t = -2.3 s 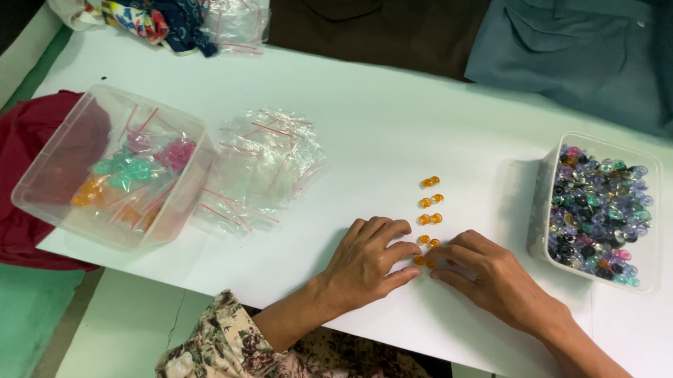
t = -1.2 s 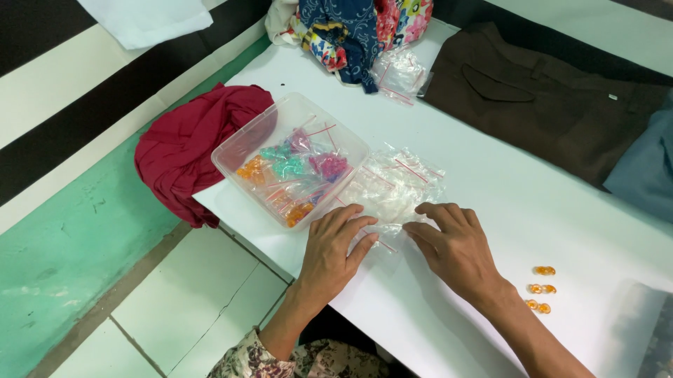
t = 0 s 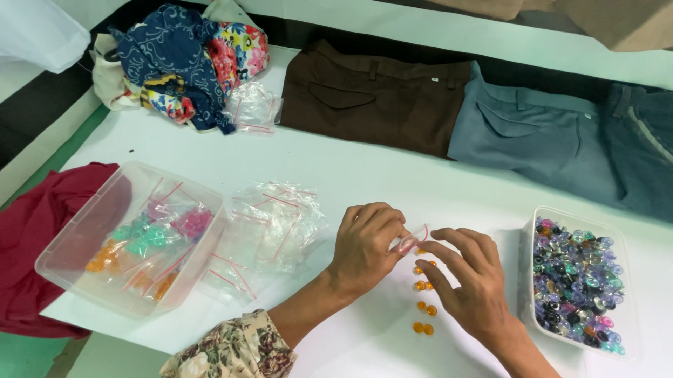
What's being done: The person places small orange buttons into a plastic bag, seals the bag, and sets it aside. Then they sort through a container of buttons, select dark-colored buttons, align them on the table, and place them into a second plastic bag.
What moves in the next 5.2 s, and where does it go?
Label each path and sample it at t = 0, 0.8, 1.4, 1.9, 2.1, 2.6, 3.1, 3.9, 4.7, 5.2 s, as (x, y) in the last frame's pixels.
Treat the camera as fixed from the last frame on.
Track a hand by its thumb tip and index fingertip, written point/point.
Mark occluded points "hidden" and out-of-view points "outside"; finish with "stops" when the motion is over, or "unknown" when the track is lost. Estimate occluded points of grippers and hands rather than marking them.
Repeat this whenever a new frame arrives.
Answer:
small clear zip bag: (410, 242) (411, 258) (401, 243) (404, 249) (402, 249) (402, 249) (403, 247) (401, 222) (415, 250) (399, 211)
pair of orange buttons: (420, 270) (420, 270) (420, 270) (420, 270) (420, 270) (420, 270) (420, 270) (429, 267) (424, 252) hidden
left hand: (411, 232)/(401, 238) (422, 292)/(430, 243) (412, 269)/(412, 230) (413, 273)/(416, 233) (413, 272)/(416, 233) (410, 272)/(415, 234) (411, 269)/(415, 233) (420, 245)/(415, 204) (429, 273)/(429, 234) (414, 227)/(409, 199)
right hand: (420, 260)/(422, 246) (424, 276)/(420, 278) (444, 256)/(441, 242) (430, 253)/(428, 244) (436, 250)/(432, 240) (432, 243)/(429, 237) (433, 250)/(430, 238) (435, 273)/(422, 262) (436, 257)/(432, 241) (435, 288)/(422, 275)

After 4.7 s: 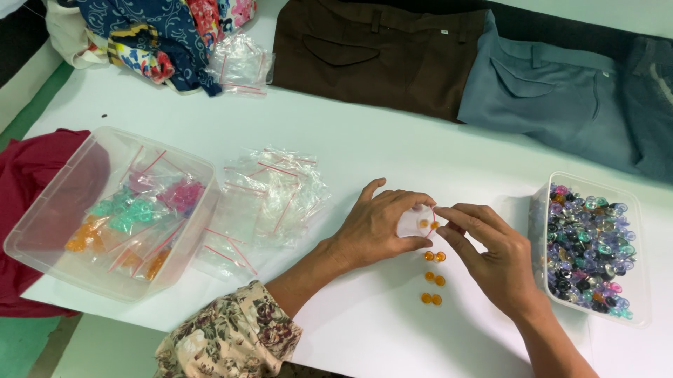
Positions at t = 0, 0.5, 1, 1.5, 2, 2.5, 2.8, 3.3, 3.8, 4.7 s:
small clear zip bag: (417, 222) (403, 179) (414, 212) (418, 225) (411, 194) (417, 220) (422, 237) (408, 188) (417, 211) (409, 219)
pair of orange buttons: (434, 256) (434, 256) (436, 246) (443, 225) hidden hidden hidden hidden hidden hidden
pair of orange buttons: (435, 278) (435, 278) (435, 278) (435, 278) (432, 275) (451, 252) (437, 237) hidden hidden hidden
pair of orange buttons: (431, 298) (431, 298) (431, 298) (431, 298) (431, 298) (431, 298) (431, 298) (431, 298) (456, 254) hidden
left hand: (432, 245)/(433, 204) (420, 197)/(414, 166) (427, 235)/(427, 199) (435, 252)/(435, 215) (429, 216)/(425, 181) (432, 248)/(433, 210) (435, 267)/(440, 229) (420, 208)/(422, 174) (432, 236)/(436, 200) (424, 192)/(440, 185)
right hand: (441, 229)/(437, 211) (438, 261)/(423, 247) (438, 251)/(428, 248) (449, 236)/(446, 226) (432, 274)/(419, 270) (453, 261)/(443, 253) (454, 251)/(447, 229) (433, 302)/(415, 286) (457, 263)/(446, 255) (436, 231)/(440, 209)

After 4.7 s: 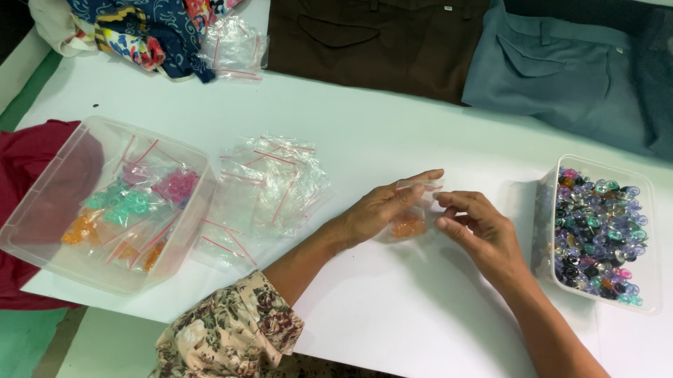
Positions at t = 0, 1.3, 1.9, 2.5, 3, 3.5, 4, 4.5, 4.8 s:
small clear zip bag: (410, 212) (443, 217) (452, 210) (452, 207) (445, 201) (450, 217) (438, 220) (430, 211) (358, 218)
left hand: (425, 184)/(442, 176) (438, 224)/(439, 208) (439, 221)/(437, 214) (434, 211)/(433, 204) (435, 208)/(434, 201) (443, 219)/(441, 210) (447, 222)/(445, 209) (436, 208)/(435, 204) (363, 218)/(359, 213)
right hand: (438, 224)/(442, 200) (447, 214)/(444, 213) (460, 211)/(461, 206) (435, 232)/(441, 221) (469, 212)/(475, 190) (445, 228)/(449, 220) (461, 218)/(461, 213) (463, 216)/(464, 214) (404, 207)/(405, 206)

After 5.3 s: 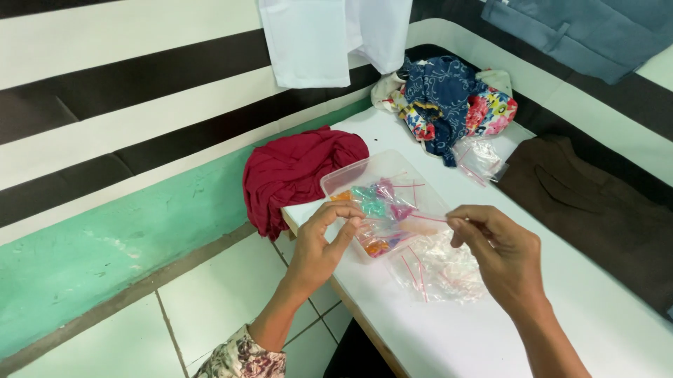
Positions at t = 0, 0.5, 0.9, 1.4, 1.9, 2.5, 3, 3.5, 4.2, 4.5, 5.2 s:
small clear zip bag: (419, 223) (400, 196) (408, 205) (417, 201) (434, 203) (463, 232) stops
left hand: (356, 221)/(362, 217) (368, 215)/(371, 207) (409, 225)/(409, 227) (414, 233)/(421, 214) (426, 244)/(432, 217) (452, 217)/(486, 207) outside outside outside outside outside
right hand: (454, 223)/(450, 221) (417, 199)/(411, 193) (439, 221)/(434, 219) (444, 222)/(439, 226) (468, 223)/(458, 216) (648, 375)/(636, 351) outside outside outside outside outside

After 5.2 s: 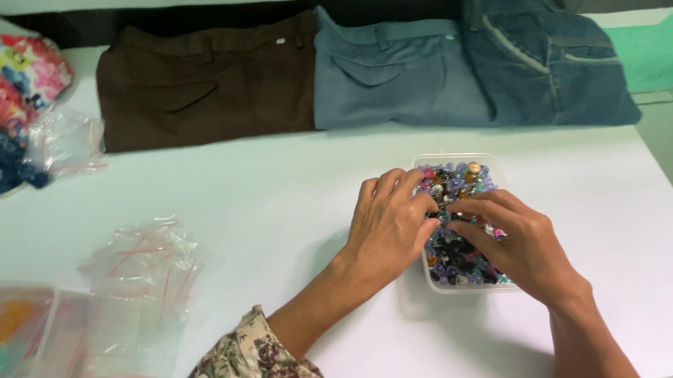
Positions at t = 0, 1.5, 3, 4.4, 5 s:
left hand: (435, 225)/(428, 209) (423, 196)/(416, 188) (334, 277)/(332, 267) (424, 252)/(430, 257) (436, 248)/(435, 235)
right hand: (454, 230)/(452, 209) (437, 205)/(436, 194) (346, 279)/(344, 260) (463, 257)/(456, 255) (455, 248)/(449, 233)

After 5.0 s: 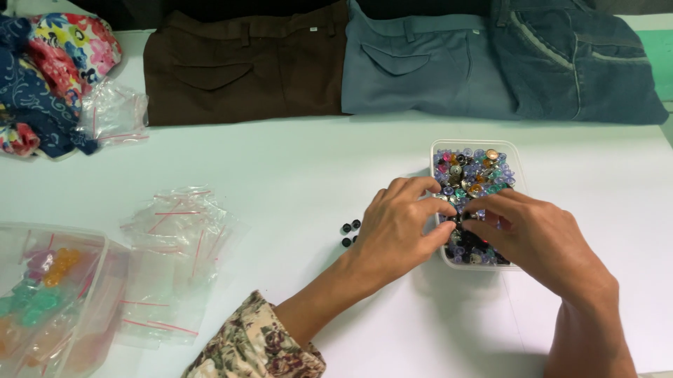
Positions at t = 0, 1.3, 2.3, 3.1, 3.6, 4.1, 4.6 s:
black button: hidden hidden hidden (493, 199) (351, 288) (349, 288) (346, 291)
left hand: (451, 225)/(451, 214) (364, 258)/(358, 251) (462, 230)/(458, 224) (474, 227)/(463, 216) (341, 286)/(338, 284) (342, 291)/(332, 286) (344, 274)/(344, 274)
right hand: (470, 228)/(465, 214) (384, 272)/(378, 254) (482, 236)/(480, 242) (494, 208)/(494, 196) (353, 293)/(353, 282) (353, 290)/(350, 280) (360, 290)/(356, 283)

